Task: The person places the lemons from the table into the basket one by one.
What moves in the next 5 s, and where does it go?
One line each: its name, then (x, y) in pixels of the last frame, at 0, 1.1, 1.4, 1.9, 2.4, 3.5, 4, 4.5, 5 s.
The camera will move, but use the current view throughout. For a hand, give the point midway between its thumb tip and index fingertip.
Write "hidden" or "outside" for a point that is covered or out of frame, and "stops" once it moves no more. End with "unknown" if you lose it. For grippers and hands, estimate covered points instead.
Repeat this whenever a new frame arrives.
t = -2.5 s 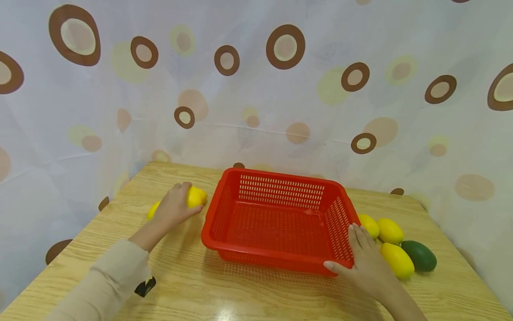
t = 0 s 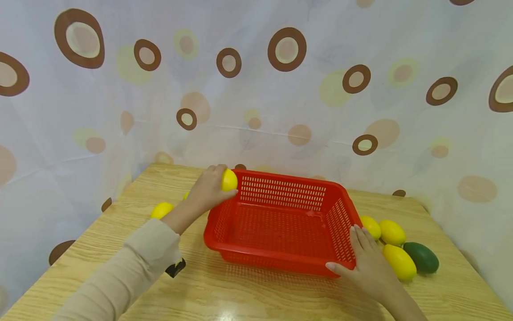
yellow lemon: (227, 181) (239, 193) (241, 197) (243, 204) (243, 218) (245, 234) (238, 236) stops
left hand: (239, 180) (252, 191) (254, 194) (254, 202) (256, 216) (257, 232) (259, 222) (255, 207) (243, 191)

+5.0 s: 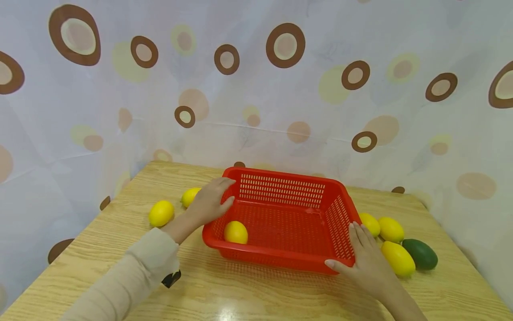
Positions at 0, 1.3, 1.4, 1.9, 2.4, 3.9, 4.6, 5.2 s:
left hand: (242, 189) (210, 189) (208, 190) (200, 195) (190, 199) (180, 206) (178, 207) (181, 203)

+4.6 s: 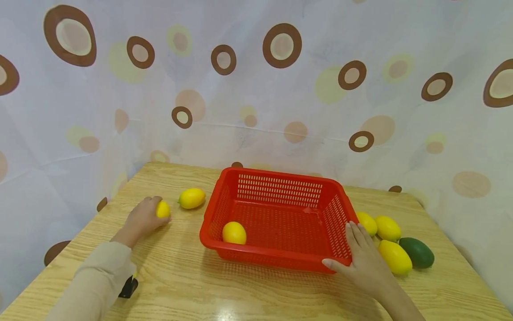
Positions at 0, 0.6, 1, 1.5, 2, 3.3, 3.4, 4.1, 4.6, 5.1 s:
yellow lemon: (161, 210) (164, 207) (167, 205) (171, 200) (180, 193) (197, 179) (198, 179) (212, 176) (224, 179) (233, 182)
left hand: (175, 207) (179, 204) (182, 202) (185, 195) (194, 190) (210, 177) (211, 176) (225, 174) (238, 177) (246, 180)

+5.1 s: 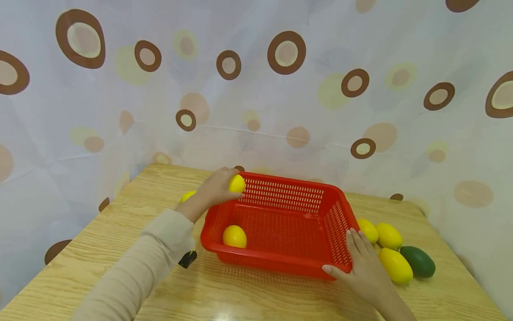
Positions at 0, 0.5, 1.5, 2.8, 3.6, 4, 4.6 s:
yellow lemon: (236, 185) (241, 191) (246, 205) (248, 220) stops
left hand: (248, 184) (254, 190) (258, 202) (256, 210) (254, 194) (248, 189) (239, 183)

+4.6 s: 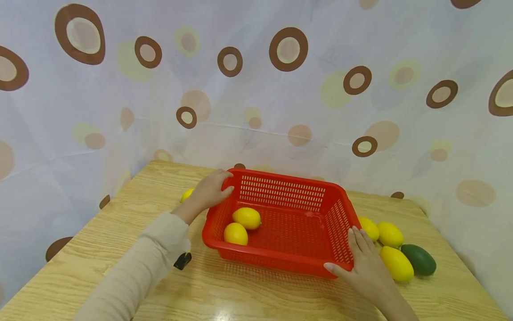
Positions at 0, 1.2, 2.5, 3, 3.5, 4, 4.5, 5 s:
left hand: (240, 181) (216, 182) (206, 193) stops

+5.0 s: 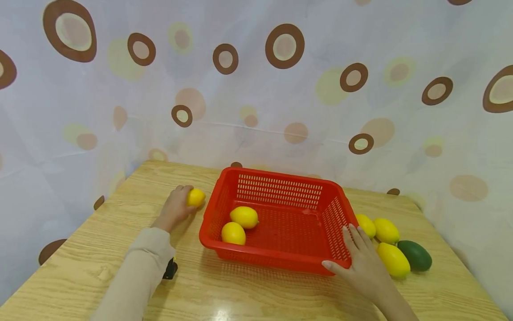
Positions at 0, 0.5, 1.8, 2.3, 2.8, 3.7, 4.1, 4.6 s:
yellow lemon: (193, 197) (196, 195) (199, 187) (197, 185) (197, 182) (200, 178) (202, 176) (207, 176)
left hand: (202, 196) (203, 194) (206, 185) (205, 184) (205, 181) (208, 177) (209, 175) (215, 176)

